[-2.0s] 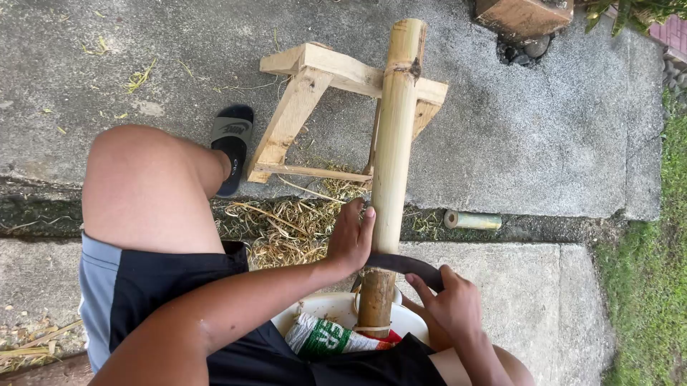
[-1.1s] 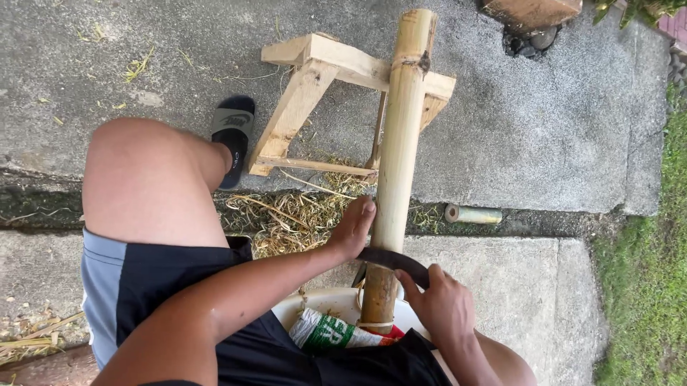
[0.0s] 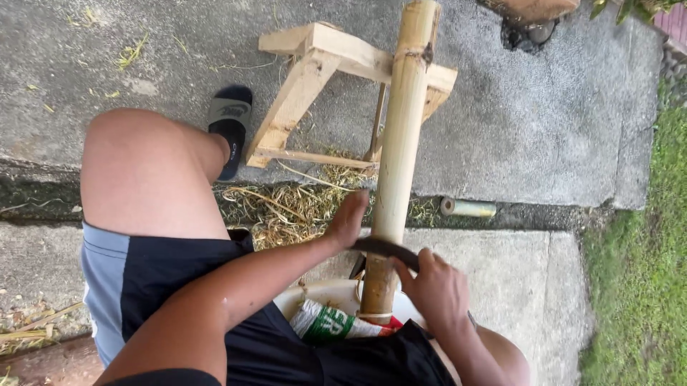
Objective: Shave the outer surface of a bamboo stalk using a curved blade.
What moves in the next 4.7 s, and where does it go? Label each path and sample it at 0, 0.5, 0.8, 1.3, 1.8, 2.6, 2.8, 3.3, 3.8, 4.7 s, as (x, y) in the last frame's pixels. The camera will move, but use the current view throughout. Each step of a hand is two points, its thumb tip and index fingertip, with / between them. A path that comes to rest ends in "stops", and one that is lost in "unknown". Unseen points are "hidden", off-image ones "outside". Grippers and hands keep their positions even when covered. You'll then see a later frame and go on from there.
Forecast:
long bamboo stalk: (396, 172) (413, 184) (413, 183) (407, 177) (414, 177) stops
curved blade with wooden handle: (404, 255) (507, 246) (509, 242) (479, 108) (484, 89) (488, 90) (484, 99) (494, 69) (502, 61) (491, 62)
left hand: (366, 202)/(362, 214) (431, 149)/(411, 114) (449, 116)/(422, 64) (428, 207)/(394, 148) (425, 221)/(394, 165) stops
right hand: (391, 266)/(420, 276) (499, 249)/(488, 263) (511, 240)/(495, 262) (465, 120)/(483, 150) (470, 106)/(506, 126) (476, 105)/(511, 125) (471, 115)/(505, 133) (486, 90)/(520, 113) (489, 84)/(528, 105) (478, 83)/(518, 101)

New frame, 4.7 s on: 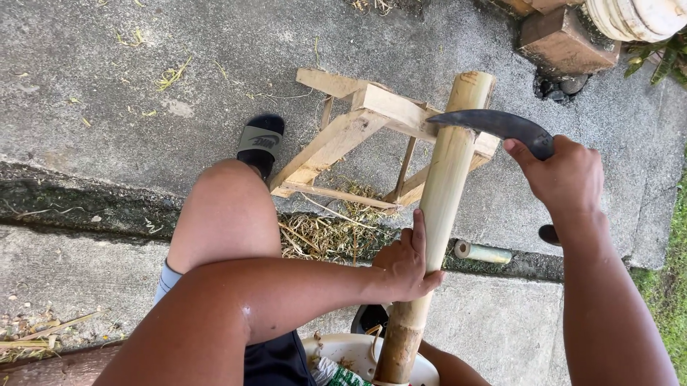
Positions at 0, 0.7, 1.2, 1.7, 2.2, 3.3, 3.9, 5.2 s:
curved blade with wooden handle: (521, 130) (520, 129) (512, 138) (514, 135) (516, 140) (514, 134) (504, 167) (495, 160)
left hand: (441, 278)/(416, 214) (446, 261)/(418, 215) (439, 267)/(416, 210) (440, 269)/(418, 209) (437, 267)/(416, 209) (439, 268)/(419, 210) (439, 267)/(418, 210) (430, 267)/(409, 208)
right hand: (506, 148)/(543, 169) (507, 152)/(548, 172) (503, 157)/(534, 181) (501, 156)/(541, 180) (505, 159)/(543, 180) (502, 154)/(541, 174) (489, 181)/(527, 200) (490, 171)/(506, 182)

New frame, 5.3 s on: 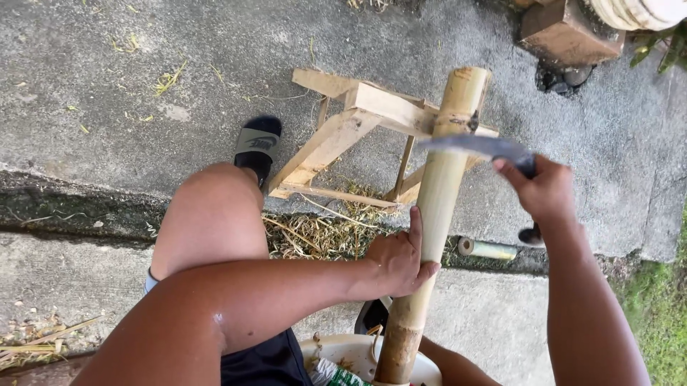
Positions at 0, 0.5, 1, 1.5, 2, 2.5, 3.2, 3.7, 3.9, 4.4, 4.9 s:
long bamboo stalk: (432, 225) (429, 221) (427, 225) (407, 217) (398, 220) (383, 206) (395, 225) (424, 239) (411, 222) (386, 202) (390, 208)
curved blade with wooden handle: (505, 150) (493, 149) (486, 172) (528, 259) (572, 268) (577, 271) (543, 247) (516, 234) (523, 230) (545, 231) (553, 239)
left hand: (434, 267)/(412, 208) (434, 266)/(411, 208) (433, 262)/(411, 202) (454, 138)/(442, 77) (438, 176)/(440, 142) (433, 122)/(437, 66) (430, 216)/(412, 222) (451, 251)/(456, 211) (427, 262)/(400, 248) (429, 139)/(407, 126) (376, 160)/(405, 207)
right hand: (498, 167)/(517, 183) (484, 164)/(501, 178) (477, 181)/(485, 197) (535, 256)/(508, 278) (577, 270)/(545, 291) (584, 273)/(550, 288) (546, 248)/(522, 263) (515, 233)/(498, 237) (522, 228)/(506, 234) (543, 234)/(526, 239) (552, 240)/(533, 246)

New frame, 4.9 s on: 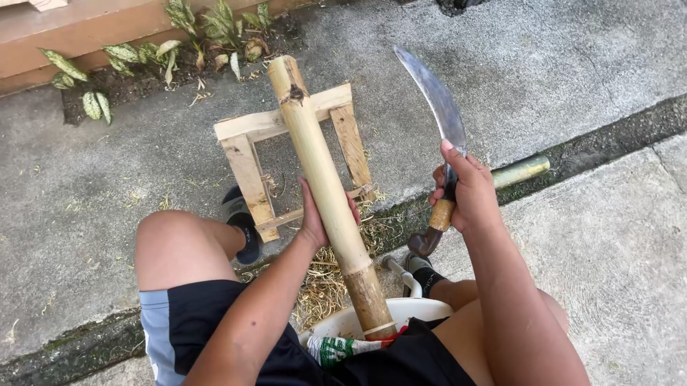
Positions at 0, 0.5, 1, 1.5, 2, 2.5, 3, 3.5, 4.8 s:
long bamboo stalk: (334, 206) (324, 200) (329, 197) (329, 195) (327, 202) (332, 202) (332, 208) (350, 208) (338, 159)
curved blade with wooden handle: (453, 142) (453, 144) (450, 138) (452, 140) (450, 144) (447, 151) (440, 156) (472, 159) (451, 151)
left hand: (294, 179)/(346, 197) (280, 161)/(327, 170) (350, 240)/(357, 248) (359, 249)/(351, 240) (327, 205)/(348, 213) (367, 277)/(374, 272) (361, 234)/(353, 225) (391, 277)/(367, 258) (387, 234)/(369, 224)
right hand: (447, 144)/(447, 159) (446, 147)/(445, 162) (443, 140)/(444, 158) (446, 143)/(447, 159) (444, 146)/(443, 162) (441, 154)/(439, 166) (433, 157)/(435, 170) (466, 161)/(466, 174) (450, 147)/(446, 170)

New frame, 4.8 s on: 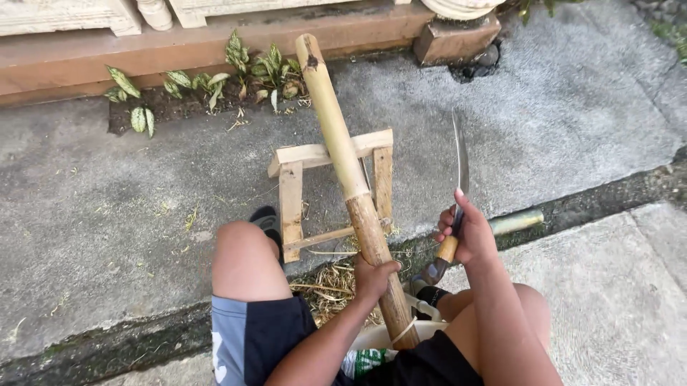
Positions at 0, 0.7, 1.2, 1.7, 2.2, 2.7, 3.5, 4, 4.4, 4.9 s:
long bamboo stalk: (356, 193) (335, 167) (343, 155) (343, 152) (341, 150) (339, 148) (344, 157) stops
curved blade with wooden handle: (462, 193) (416, 122) (402, 125) (451, 123) (420, 129) (397, 128) (371, 138) stops
left hand: (397, 264)/(380, 254) (373, 225)/(365, 216) (379, 220)/(369, 213) (353, 172)/(333, 183) (356, 180)/(333, 183) (306, 132)/(310, 149) (332, 112)/(322, 140) (331, 114)/(324, 142) stops
right hand: (461, 190)/(456, 208) (408, 123)/(417, 146) (409, 126)/(408, 148) (451, 126)/(449, 146) (418, 132)/(417, 149) (394, 135)/(406, 155) (365, 142)/(393, 152) stops

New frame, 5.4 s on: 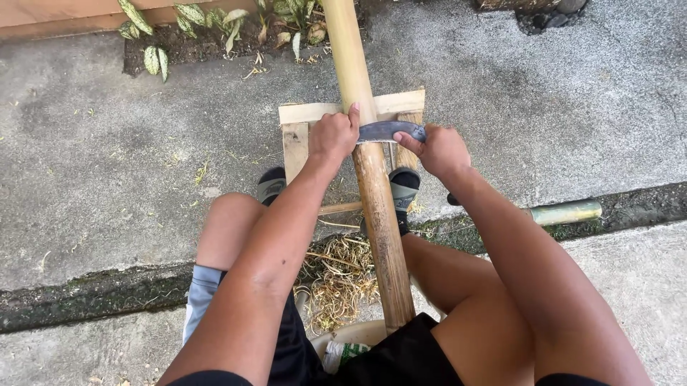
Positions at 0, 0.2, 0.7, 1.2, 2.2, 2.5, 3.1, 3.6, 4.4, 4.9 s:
curved blade with wooden handle: (403, 130) (403, 131) (407, 188) (394, 126) (406, 162) (410, 182) (422, 226) (426, 227) (430, 254) (464, 247)
left hand: (356, 105)/(348, 135) (356, 107)/(348, 139) (364, 166)/(354, 195) (348, 100)/(340, 132) (359, 139)/(353, 176) (362, 160)/(356, 191) (374, 206)/(366, 234) (379, 205)/(373, 234) (382, 233)/(373, 265) (349, 211)/(356, 245)
right hand: (394, 139)/(425, 149) (393, 140)/(425, 152) (402, 194)/(431, 199) (385, 136)/(416, 144) (399, 170)/(430, 178) (403, 190)/(436, 196) (417, 235)/(448, 237) (420, 239)/(451, 239) (423, 264)/(453, 265) (463, 256)/(478, 271)

